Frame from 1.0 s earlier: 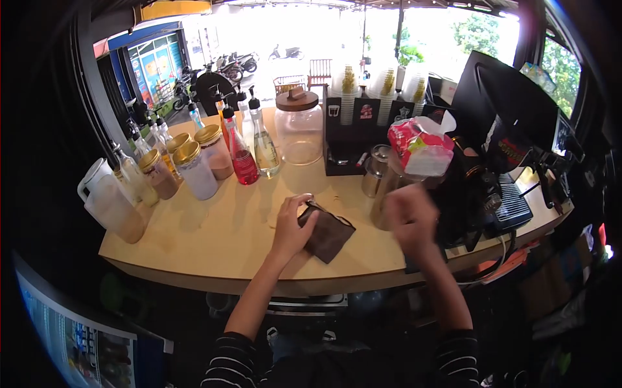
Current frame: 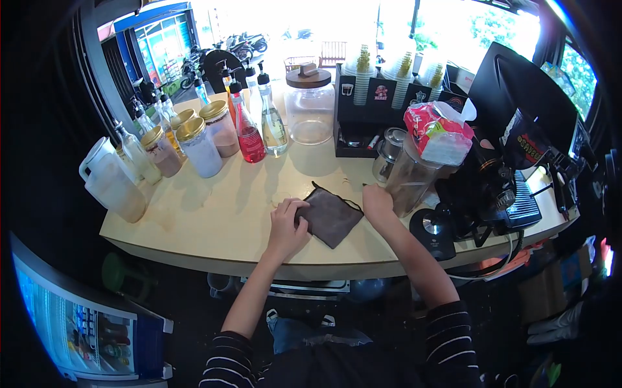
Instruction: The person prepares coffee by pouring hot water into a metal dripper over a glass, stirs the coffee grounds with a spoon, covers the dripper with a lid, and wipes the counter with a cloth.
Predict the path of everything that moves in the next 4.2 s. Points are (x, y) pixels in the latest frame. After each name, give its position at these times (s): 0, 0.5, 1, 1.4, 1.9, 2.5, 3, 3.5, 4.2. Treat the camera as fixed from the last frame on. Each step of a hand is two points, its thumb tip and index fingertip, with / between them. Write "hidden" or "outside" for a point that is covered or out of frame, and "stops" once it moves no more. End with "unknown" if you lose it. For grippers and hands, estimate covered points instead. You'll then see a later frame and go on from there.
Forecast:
dark brown cloth: (330, 216) (324, 215) (326, 184) (329, 203) (345, 190) (266, 205) (183, 204) (188, 208) (188, 208)
gold-lidded jar of white powder: (200, 148) (200, 148) (200, 148) (200, 148) (200, 148) (200, 148) (200, 148) (199, 143) (277, 166)
left hand: (302, 216)/(302, 202) (308, 202)/(308, 198) (301, 131)/(302, 125) (286, 181)/(289, 168) (231, 232)/(226, 218) (149, 236)/(145, 229) (145, 227)/(143, 218) (167, 178)/(163, 167) (226, 124)/(209, 97)
right hand: (369, 196)/(368, 197) (339, 207)/(352, 202) (356, 176)/(355, 172) (338, 220)/(339, 211) (322, 184)/(334, 167) (238, 204)/(242, 184) (166, 208)/(171, 195) (186, 160)/(209, 134) (255, 186)/(290, 154)

